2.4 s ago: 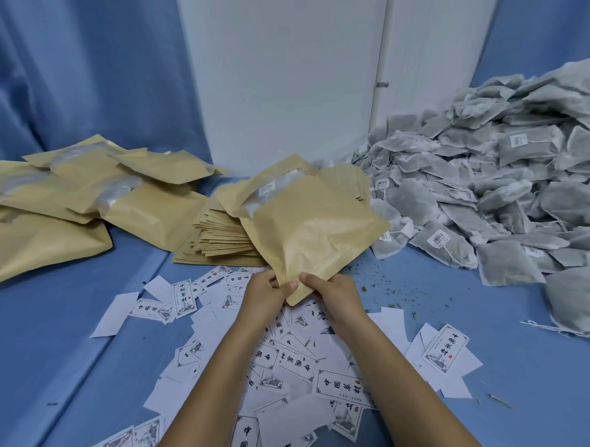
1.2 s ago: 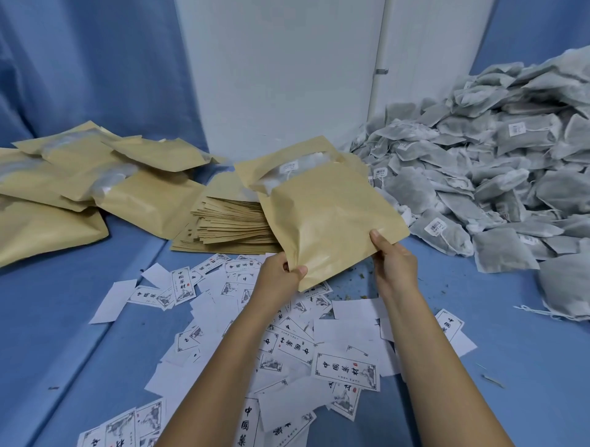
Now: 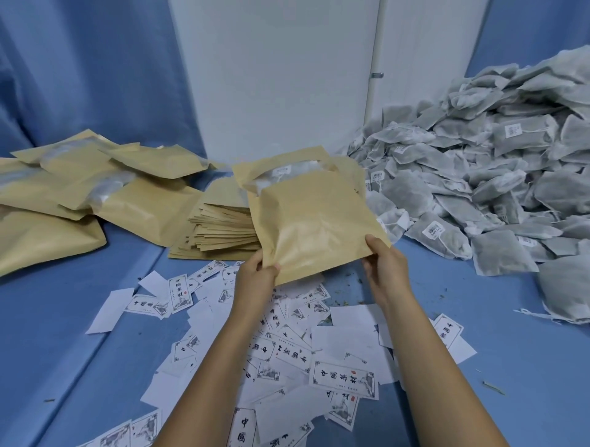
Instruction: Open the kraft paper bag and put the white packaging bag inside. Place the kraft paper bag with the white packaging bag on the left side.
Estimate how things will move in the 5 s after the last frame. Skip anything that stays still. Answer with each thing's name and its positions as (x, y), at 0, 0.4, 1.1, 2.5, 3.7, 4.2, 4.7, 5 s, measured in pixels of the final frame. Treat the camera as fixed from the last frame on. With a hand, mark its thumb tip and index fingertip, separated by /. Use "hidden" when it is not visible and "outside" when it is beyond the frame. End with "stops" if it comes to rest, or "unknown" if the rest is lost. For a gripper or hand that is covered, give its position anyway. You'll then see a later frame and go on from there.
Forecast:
kraft paper bag: (306, 214) (269, 193) (87, 158) stops
kraft paper bag: (224, 192) (224, 192) (224, 192) (280, 302) (290, 313) (289, 315) (292, 312) (283, 307)
left hand: (274, 262)/(280, 250) (227, 219)/(226, 212) (78, 212)/(90, 222) (366, 288)/(359, 266) (356, 261)/(345, 261) (352, 271)/(340, 257) (363, 272)/(350, 227) (372, 270)/(371, 271)
right hand: (364, 238)/(363, 234) (319, 221)/(321, 199) (77, 233)/(70, 226) (369, 270)/(363, 258) (362, 274)/(351, 264) (365, 285)/(354, 273) (364, 288)/(355, 282) (370, 282)/(372, 290)

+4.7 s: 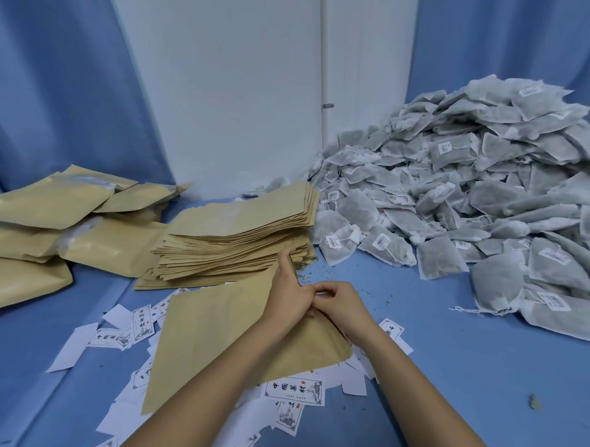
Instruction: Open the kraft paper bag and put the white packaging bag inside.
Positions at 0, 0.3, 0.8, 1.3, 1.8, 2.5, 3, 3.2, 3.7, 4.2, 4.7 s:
kraft paper bag: (238, 330) (228, 326) (219, 331) (218, 285) (280, 329) (374, 297) (385, 305) (379, 307) (359, 307) (330, 312) (306, 304)
bunch of white packaging bags: (498, 281) (498, 281) (498, 281) (498, 281) (498, 281) (501, 275) (460, 261) (455, 253) (440, 278) (405, 252) hidden
left hand: (310, 286)/(297, 247) (313, 284)/(314, 286) (310, 280)/(309, 289) (329, 259)/(325, 268) (355, 271)/(344, 279) (410, 247)/(397, 251) (413, 251)/(408, 257) (404, 251)/(398, 257) (392, 247)/(377, 257) (366, 240)/(360, 253) (331, 239)/(326, 247)
right hand: (311, 302)/(300, 297) (317, 296)/(318, 303) (321, 291)/(324, 296) (316, 275)/(311, 276) (389, 335)/(353, 362) (468, 294)/(497, 277) (461, 273)/(464, 253) (461, 266)/(467, 247) (439, 301)/(472, 284) (367, 281)/(358, 270) (358, 237)/(354, 235)

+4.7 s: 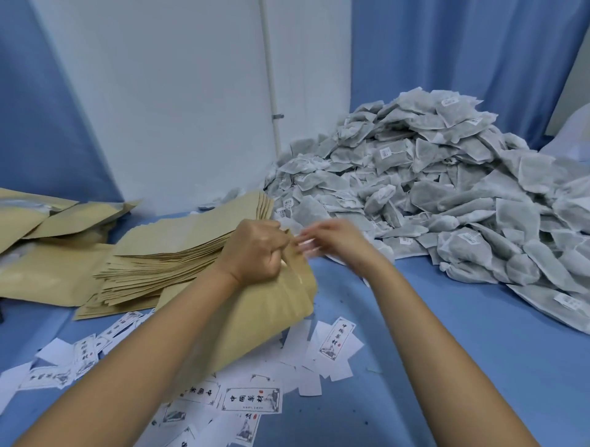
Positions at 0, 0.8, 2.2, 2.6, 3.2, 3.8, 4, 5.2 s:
kraft paper bag: (247, 313) (239, 302) (165, 325) (149, 325) (161, 330) (159, 341) (145, 344) (131, 335)
left hand: (274, 247)/(271, 255) (267, 245)/(262, 253) (216, 260)/(216, 272) (174, 260)/(182, 270) (185, 262)/(180, 273) (197, 268)/(194, 278) (179, 271)/(181, 283) (141, 252)/(147, 266)

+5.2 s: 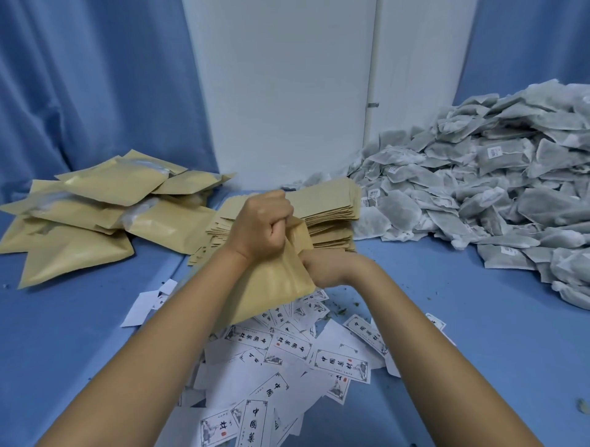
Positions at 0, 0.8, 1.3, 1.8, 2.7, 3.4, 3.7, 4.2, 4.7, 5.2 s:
kraft paper bag: (260, 281) (257, 284) (257, 289) (262, 296) (285, 221) (292, 224) (291, 234) stops
left hand: (275, 213)/(277, 226) (271, 218)/(272, 233) (277, 222)/(279, 236) (287, 233)/(286, 247) (258, 216)/(233, 184) (292, 273)/(284, 260) (292, 274)/(285, 261) (298, 275)/(291, 264) (299, 279)/(290, 268) (298, 280)/(289, 270)
right hand: (307, 281)/(309, 285) (285, 250)/(279, 253) (275, 233)/(267, 245) (294, 281)/(294, 287) (313, 201)/(305, 200) (350, 254)/(351, 256) (339, 256)/(342, 260) (342, 257)/(351, 266) (340, 258)/(346, 267) (338, 260)/(339, 261)

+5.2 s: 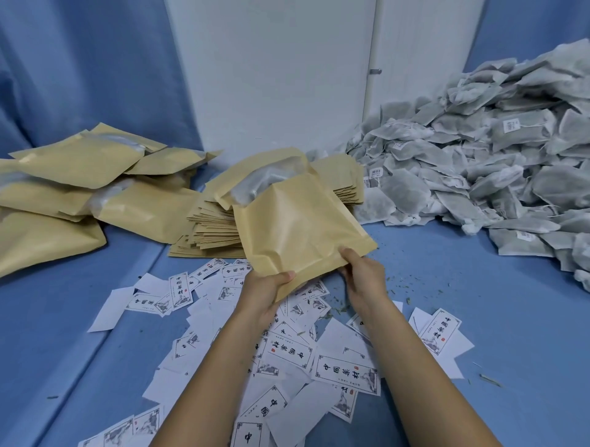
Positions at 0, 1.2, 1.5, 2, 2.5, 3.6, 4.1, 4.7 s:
left hand: (295, 274)/(284, 263) (294, 270)/(283, 257) (295, 270)/(285, 258) (296, 271)/(288, 257) (298, 268)/(292, 258) (297, 270)/(298, 287) (295, 266)/(298, 280) (281, 261)/(287, 275)
right hand: (340, 250)/(341, 252) (325, 255)/(325, 258) (314, 261)/(315, 268) (322, 257)/(321, 264) (311, 263)/(312, 269) (311, 262)/(318, 272) (301, 267)/(304, 276) (310, 259)/(309, 258)

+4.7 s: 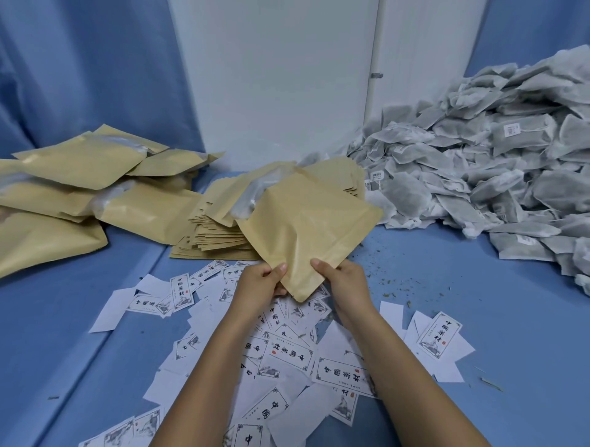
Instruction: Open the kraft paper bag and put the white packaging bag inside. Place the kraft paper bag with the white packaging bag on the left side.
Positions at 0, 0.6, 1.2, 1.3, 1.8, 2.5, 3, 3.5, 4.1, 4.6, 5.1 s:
kraft paper bag: (297, 224) (304, 228) (300, 225) (296, 226) (290, 216) (32, 135) stops
kraft paper bag: (336, 171) (336, 171) (336, 171) (336, 171) (336, 171) (336, 171) (282, 187) (293, 261) (307, 308) (306, 310) (290, 308)
left hand: (282, 263)/(288, 277) (282, 266)/(287, 279) (265, 262)/(273, 268) (259, 258)/(267, 260) (273, 261)/(253, 231) (38, 168)/(36, 171) (214, 213)/(213, 198) (262, 321)/(280, 293) (394, 258)/(385, 257) (380, 259)/(374, 250) (370, 267)/(364, 242)
right hand: (311, 261)/(310, 260) (350, 249)/(352, 249) (359, 249)/(361, 247) (357, 246)/(357, 246) (360, 247)/(350, 234) (158, 175)/(162, 173) (271, 218)/(275, 217) (356, 248)/(375, 240) (391, 263)/(372, 264) (383, 269)/(369, 258) (376, 281)/(365, 271)

